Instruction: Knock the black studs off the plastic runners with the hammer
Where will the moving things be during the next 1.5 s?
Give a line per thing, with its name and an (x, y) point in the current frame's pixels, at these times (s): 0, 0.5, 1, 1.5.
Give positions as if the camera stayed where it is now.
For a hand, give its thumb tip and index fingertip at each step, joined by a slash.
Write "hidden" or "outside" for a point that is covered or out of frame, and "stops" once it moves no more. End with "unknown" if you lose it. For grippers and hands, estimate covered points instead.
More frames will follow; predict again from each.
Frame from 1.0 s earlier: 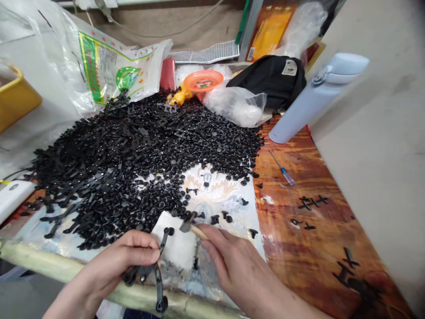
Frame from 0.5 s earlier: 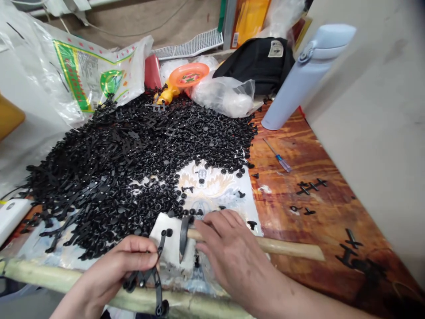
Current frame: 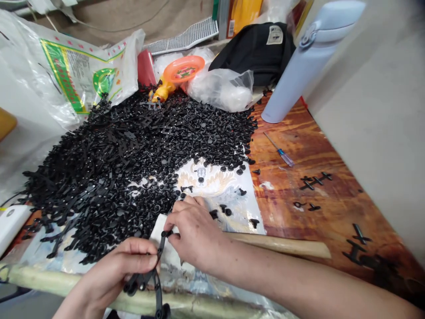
wooden-handled hammer: (256, 243) (256, 243) (201, 236) (221, 238)
black plastic runner: (153, 272) (155, 271) (157, 274) (154, 281)
right hand: (172, 233)/(166, 234) (173, 234)/(167, 236) (203, 230)/(196, 227) (220, 251)/(200, 229)

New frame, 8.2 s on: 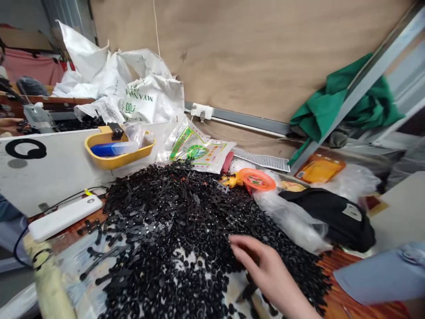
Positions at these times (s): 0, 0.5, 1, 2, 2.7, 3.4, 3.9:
black plastic runner: hidden hidden (217, 213) (175, 256) (181, 265) outside outside
right hand: (232, 248)/(225, 243) (180, 205)/(182, 201) (214, 218)/(213, 212) (208, 282)/(201, 272) outside outside outside

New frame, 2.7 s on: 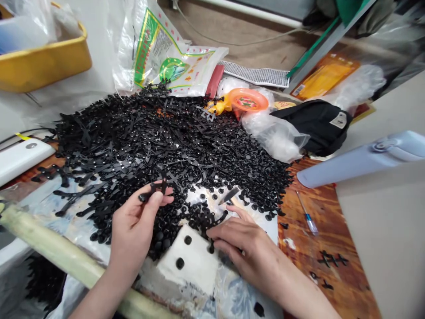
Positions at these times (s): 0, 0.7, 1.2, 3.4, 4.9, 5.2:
wooden-handled hammer: (231, 210) (231, 210) (231, 210) (231, 210) (259, 232) (270, 235)
black plastic runner: (155, 190) (156, 232) (168, 241) (155, 287) outside outside
left hand: (161, 191)/(163, 186) (166, 230)/(158, 223) (170, 233)/(164, 233) (175, 264)/(162, 270) (193, 298)/(180, 315) (204, 283)/(185, 307)
right hand: (219, 242)/(206, 241) (218, 237)/(209, 241) (199, 246)/(190, 242) (244, 261)/(239, 266) (259, 236)/(256, 230) (272, 239)/(266, 235)

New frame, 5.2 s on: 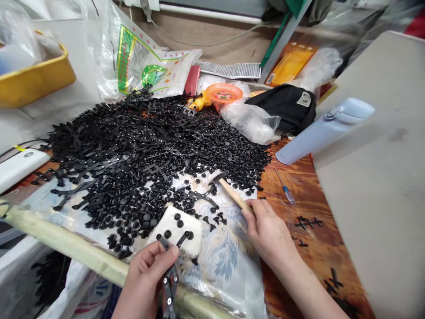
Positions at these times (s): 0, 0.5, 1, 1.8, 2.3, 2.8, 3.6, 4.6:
wooden-handled hammer: (242, 205) (248, 221) (237, 228) (228, 229) (227, 231) (223, 252) (226, 254) (228, 239)
black plastic runner: (170, 276) (178, 276) (181, 278) (179, 277) (179, 279) (178, 281) (179, 281) (173, 274)
left hand: (180, 244)/(166, 267) (189, 247)/(173, 267) (190, 248)/(177, 266) (190, 247)/(176, 269) (191, 246)/(177, 269) (188, 246)/(175, 266) (186, 245)/(172, 270) (184, 242)/(172, 263)
right hand: (247, 209)/(243, 208) (251, 231)/(244, 233) (245, 237)/(231, 222) (240, 241)/(225, 224) (238, 243)/(223, 225) (239, 267)/(223, 237) (241, 270)/(221, 240) (243, 249)/(225, 227)

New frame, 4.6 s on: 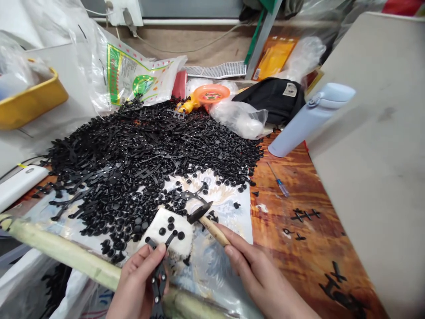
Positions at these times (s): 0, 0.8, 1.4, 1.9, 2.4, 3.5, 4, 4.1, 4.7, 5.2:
wooden-handled hammer: (220, 237) (224, 240) (244, 237) (241, 238) (237, 239) hidden (273, 238) (265, 236) stops
black plastic runner: (159, 275) (164, 274) (165, 267) (165, 269) (167, 270) hidden hidden hidden (60, 28) hidden
left hand: (169, 242)/(161, 264) (178, 243)/(161, 269) (176, 241)/(167, 258) (175, 240)/(171, 258) (177, 244)/(166, 260) (171, 244)/(159, 272) (176, 243)/(162, 259) (177, 244)/(162, 259) (169, 243)/(156, 257) (159, 240)/(150, 263)
right hand: (229, 246)/(214, 225) (227, 254)/(212, 230) (233, 251)/(216, 228) (231, 252)/(215, 229) (231, 255)/(214, 230) unknown

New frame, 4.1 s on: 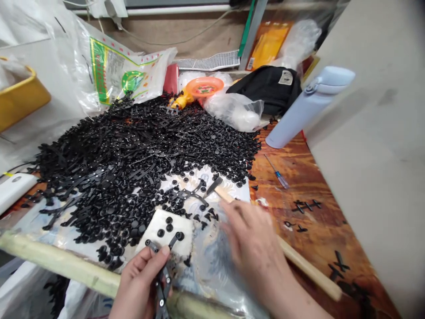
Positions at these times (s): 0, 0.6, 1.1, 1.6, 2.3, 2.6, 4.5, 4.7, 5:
wooden-handled hammer: (278, 241) (278, 241) (278, 241) (278, 241) (278, 241) (278, 241) (209, 241) (227, 219) (218, 227)
left hand: (175, 247)/(160, 264) (166, 247)/(154, 261) (155, 245)/(148, 268) (161, 243)/(157, 263) (166, 251)/(152, 272) (167, 249)/(153, 273) (160, 248)/(153, 274) (154, 248)/(151, 276) (158, 249)/(145, 279)
right hand: (228, 222)/(217, 207) (181, 236)/(178, 242) (170, 241)/(166, 246) (171, 240)/(172, 239) (173, 238)/(171, 239) (203, 224)/(197, 212) (231, 250)/(213, 223) (239, 240)/(224, 211) unknown

